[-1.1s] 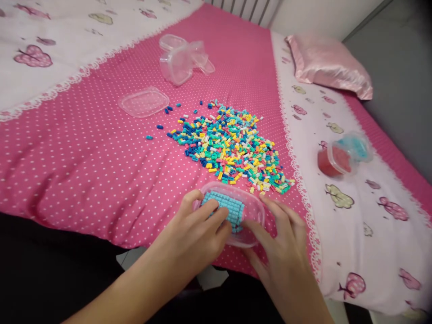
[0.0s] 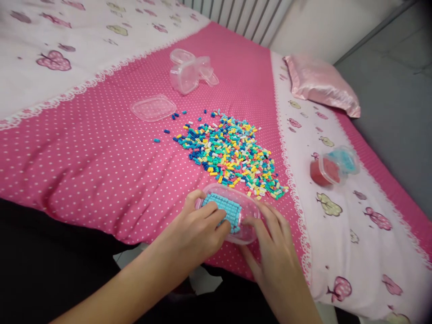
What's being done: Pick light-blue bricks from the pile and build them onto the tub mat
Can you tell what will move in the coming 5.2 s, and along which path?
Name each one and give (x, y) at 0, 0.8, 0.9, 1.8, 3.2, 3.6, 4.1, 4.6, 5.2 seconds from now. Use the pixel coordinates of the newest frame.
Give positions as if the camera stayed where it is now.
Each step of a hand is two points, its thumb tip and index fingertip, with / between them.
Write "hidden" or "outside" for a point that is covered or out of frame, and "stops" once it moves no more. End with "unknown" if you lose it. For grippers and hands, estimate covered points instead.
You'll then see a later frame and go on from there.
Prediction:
clear plastic tub with light-blue brick mat: (227, 214) (225, 215) (225, 212) (219, 212) (220, 204) (221, 204) (221, 203) (208, 192) (209, 191)
left hand: (226, 223)/(224, 229) (211, 238)/(204, 177) (207, 223)/(207, 179) (205, 222)/(202, 189) (201, 216)/(206, 189) (197, 215)/(209, 195) (197, 214)/(211, 190) (192, 204)/(198, 163) unknown
right hand: (244, 234)/(242, 219) (228, 233)/(264, 201) (229, 226)/(260, 198) (198, 246)/(203, 214) (257, 215)/(259, 199) (257, 216)/(259, 199) (280, 211)/(278, 193) (231, 116)/(223, 113) (217, 152)/(216, 153)

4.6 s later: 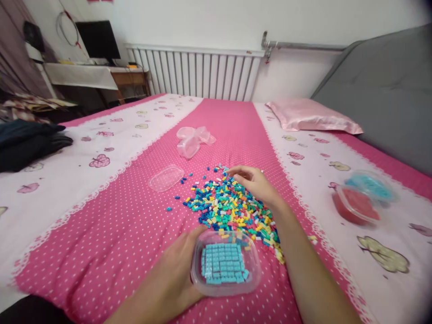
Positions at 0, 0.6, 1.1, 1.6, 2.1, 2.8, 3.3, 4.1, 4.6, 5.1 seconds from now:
clear plastic tub with light-blue brick mat: (225, 263) (227, 262) (227, 261) (233, 265) (225, 268) (219, 269) (219, 270) (229, 261) stops
small light-blue brick: hidden hidden hidden (226, 207) (211, 250) hidden hidden hidden hidden hidden
right hand: (233, 174)/(225, 173) (229, 205)/(228, 207) (229, 207)/(229, 209) (230, 209)/(224, 209) (224, 246)/(217, 253) (217, 244)/(212, 254) (216, 247)/(206, 248) (228, 199)/(222, 194) (231, 195)/(227, 196) (231, 206)/(231, 203)

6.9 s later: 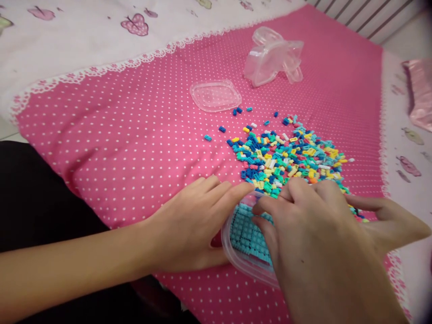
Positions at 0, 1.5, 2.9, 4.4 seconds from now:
clear plastic tub with light-blue brick mat: (255, 241) (267, 242) stops
small light-blue brick: hidden hidden (285, 177) (264, 222)
left hand: (245, 250)/(258, 199) (239, 247)/(251, 199) (238, 245)/(255, 192) (250, 252)/(257, 203)

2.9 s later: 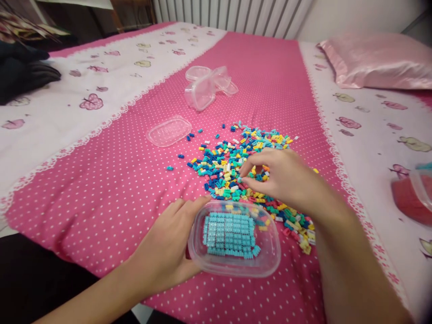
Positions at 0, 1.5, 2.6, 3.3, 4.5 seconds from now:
small light-blue brick: (240, 180) (225, 225) (233, 224) (232, 226) (220, 223)
left hand: (216, 253)/(213, 204) (224, 255)/(218, 211) stops
right hand: (245, 179)/(243, 181) (239, 222)/(231, 233) (248, 223)/(236, 225) (248, 221)/(238, 229) (239, 232)/(230, 236)

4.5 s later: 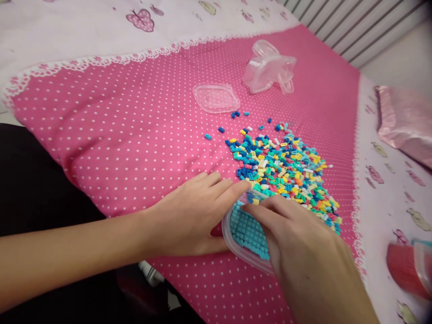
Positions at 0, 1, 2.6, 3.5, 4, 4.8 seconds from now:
clear plastic tub with light-blue brick mat: (255, 231) (254, 225) hidden (246, 221) (254, 225) (254, 225)
small light-blue brick: hidden hidden hidden (326, 147) (337, 156) (272, 203)
left hand: (241, 239)/(248, 193) (230, 229)/(249, 193) unknown
right hand: (265, 225)/(251, 225) (311, 165)/(307, 153) (290, 151)/(296, 142) (331, 143)/(319, 142) (347, 143)/(318, 163) (277, 205)/(267, 207)

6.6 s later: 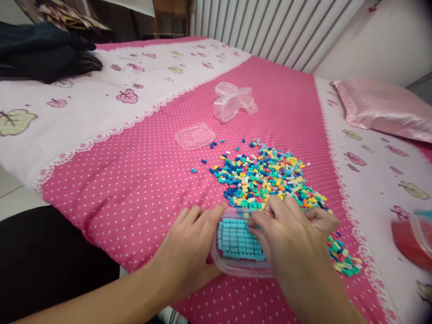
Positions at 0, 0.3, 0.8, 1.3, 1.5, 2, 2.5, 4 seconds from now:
small light-blue brick: (248, 226) (247, 227) (247, 228) (271, 215) (266, 221) (261, 227) (262, 230) (257, 230)
left hand: (219, 249)/(227, 213) (219, 250)/(228, 213) (219, 250)/(226, 213) (220, 251)/(227, 213) (220, 251)/(228, 212) (219, 249)/(226, 212) (234, 252)/(231, 216) (226, 249)/(228, 210)
right hand: (258, 219)/(257, 229) (260, 220)/(254, 230) (259, 218)/(256, 226) (289, 219)/(269, 216) (280, 221)/(265, 222) (272, 230)/(259, 228) (271, 230)/(263, 229) (271, 225)/(264, 226)

